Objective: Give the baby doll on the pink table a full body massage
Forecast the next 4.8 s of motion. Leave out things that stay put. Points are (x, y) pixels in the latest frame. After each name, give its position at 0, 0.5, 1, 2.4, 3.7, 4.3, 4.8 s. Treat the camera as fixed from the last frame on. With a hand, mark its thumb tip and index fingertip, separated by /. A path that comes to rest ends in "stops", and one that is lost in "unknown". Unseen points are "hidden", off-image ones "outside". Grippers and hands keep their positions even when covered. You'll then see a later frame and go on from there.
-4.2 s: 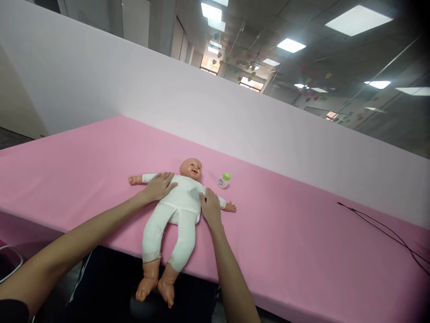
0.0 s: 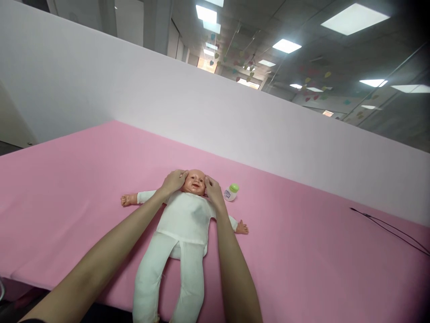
left hand: (191, 170)/(190, 179) (193, 182)/(194, 179) (193, 186)/(194, 177) (154, 194)/(157, 189) (224, 179)/(231, 185) (186, 192)/(191, 192) (137, 205)/(135, 204)
right hand: (205, 175)/(199, 178) (199, 186)/(201, 173) (197, 189)/(200, 173) unknown

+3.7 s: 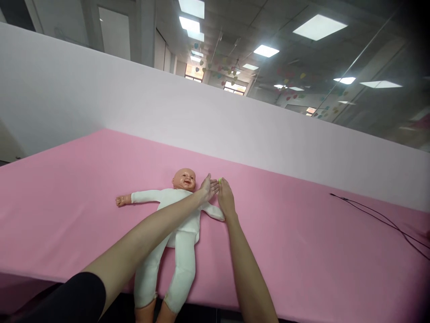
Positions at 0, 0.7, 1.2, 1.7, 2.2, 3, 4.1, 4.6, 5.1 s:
left hand: (211, 174)/(219, 180) (173, 185)/(179, 186) (132, 203)/(130, 203) (169, 206)/(172, 205) (145, 176)/(146, 181) (165, 197)/(167, 193) (146, 179)/(148, 182) (168, 214)/(173, 206) (140, 177)/(143, 183)
right hand: (221, 184)/(219, 178) (220, 203)/(219, 201) (224, 208)/(228, 212) (191, 216)/(189, 214) (226, 191)/(222, 198) (205, 200)/(205, 196) (222, 194)/(220, 195) (189, 224)/(187, 213) (222, 195)/(221, 193)

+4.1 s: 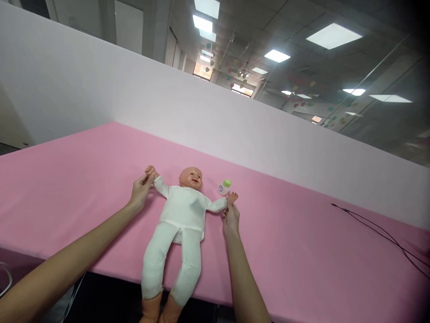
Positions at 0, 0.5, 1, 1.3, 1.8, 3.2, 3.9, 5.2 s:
left hand: (157, 174)/(157, 177) (176, 210)/(180, 203) (151, 172)/(151, 178) (172, 192)/(174, 189) (157, 174)/(157, 178) (178, 208)/(181, 203) (143, 177)/(141, 177) (212, 172)/(224, 179)
right hand: (228, 196)/(225, 196) (196, 222)/(194, 211) (228, 196)/(226, 194) (206, 208)/(207, 197) (225, 196)/(222, 194) (196, 217)/(196, 208) (231, 201)/(232, 206) (231, 192)/(226, 179)

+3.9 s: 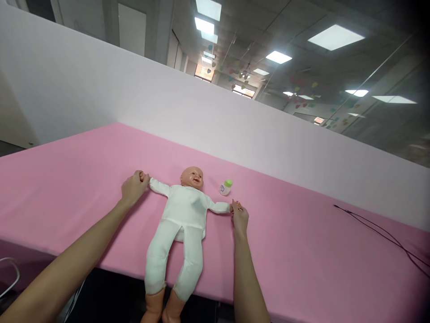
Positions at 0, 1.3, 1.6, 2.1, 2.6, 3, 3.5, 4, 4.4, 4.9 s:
left hand: (146, 176)/(144, 176) (214, 172)/(226, 180) (229, 176)/(230, 183) (195, 178)/(215, 177) (175, 201)/(174, 189) (168, 195)/(167, 181) (153, 191)/(154, 187) (141, 193)/(135, 190) (161, 174)/(157, 177) (178, 174)/(168, 182)
right hand: (233, 201)/(233, 205) (232, 192)/(227, 179) (220, 184)/(224, 173) (183, 189)/(191, 169) (203, 206)/(204, 197) (212, 204)/(218, 196) (223, 212)/(224, 205) (229, 210)/(235, 211) (225, 201)/(226, 205) (208, 184)/(211, 192)

